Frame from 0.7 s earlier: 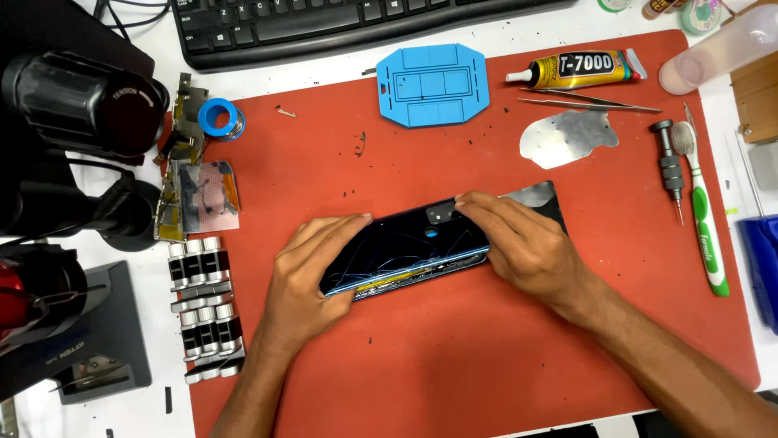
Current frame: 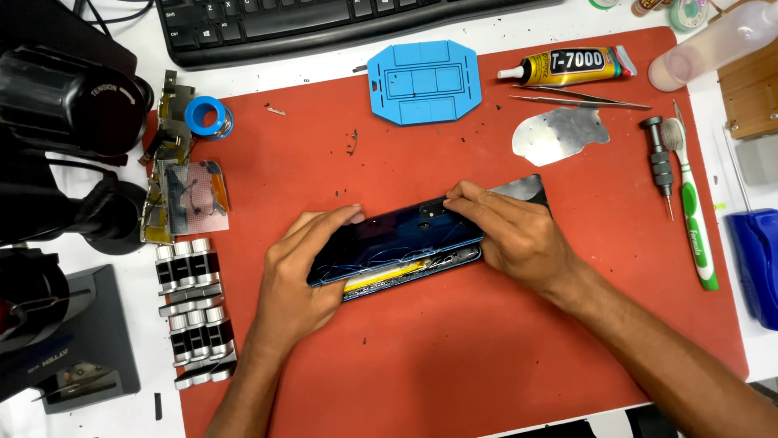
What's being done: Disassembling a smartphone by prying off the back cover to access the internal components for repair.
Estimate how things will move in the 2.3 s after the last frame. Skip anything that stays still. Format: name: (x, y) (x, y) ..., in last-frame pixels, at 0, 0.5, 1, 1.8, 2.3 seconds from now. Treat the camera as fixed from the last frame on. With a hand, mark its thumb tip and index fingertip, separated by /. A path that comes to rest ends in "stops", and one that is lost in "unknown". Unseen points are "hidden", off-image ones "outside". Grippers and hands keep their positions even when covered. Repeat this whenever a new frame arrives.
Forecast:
dark blue phone back cover: (397, 242) (396, 242) (394, 238) (389, 224) (379, 203)
left hand: (351, 255)/(360, 211) (358, 260)/(360, 207) (363, 259)/(357, 207) (378, 258)/(326, 180) (379, 258)/(280, 157)
right hand: (471, 208)/(449, 205) (467, 207)/(449, 209) (471, 204)/(455, 209) (455, 190)/(450, 197) (446, 182)/(452, 175)

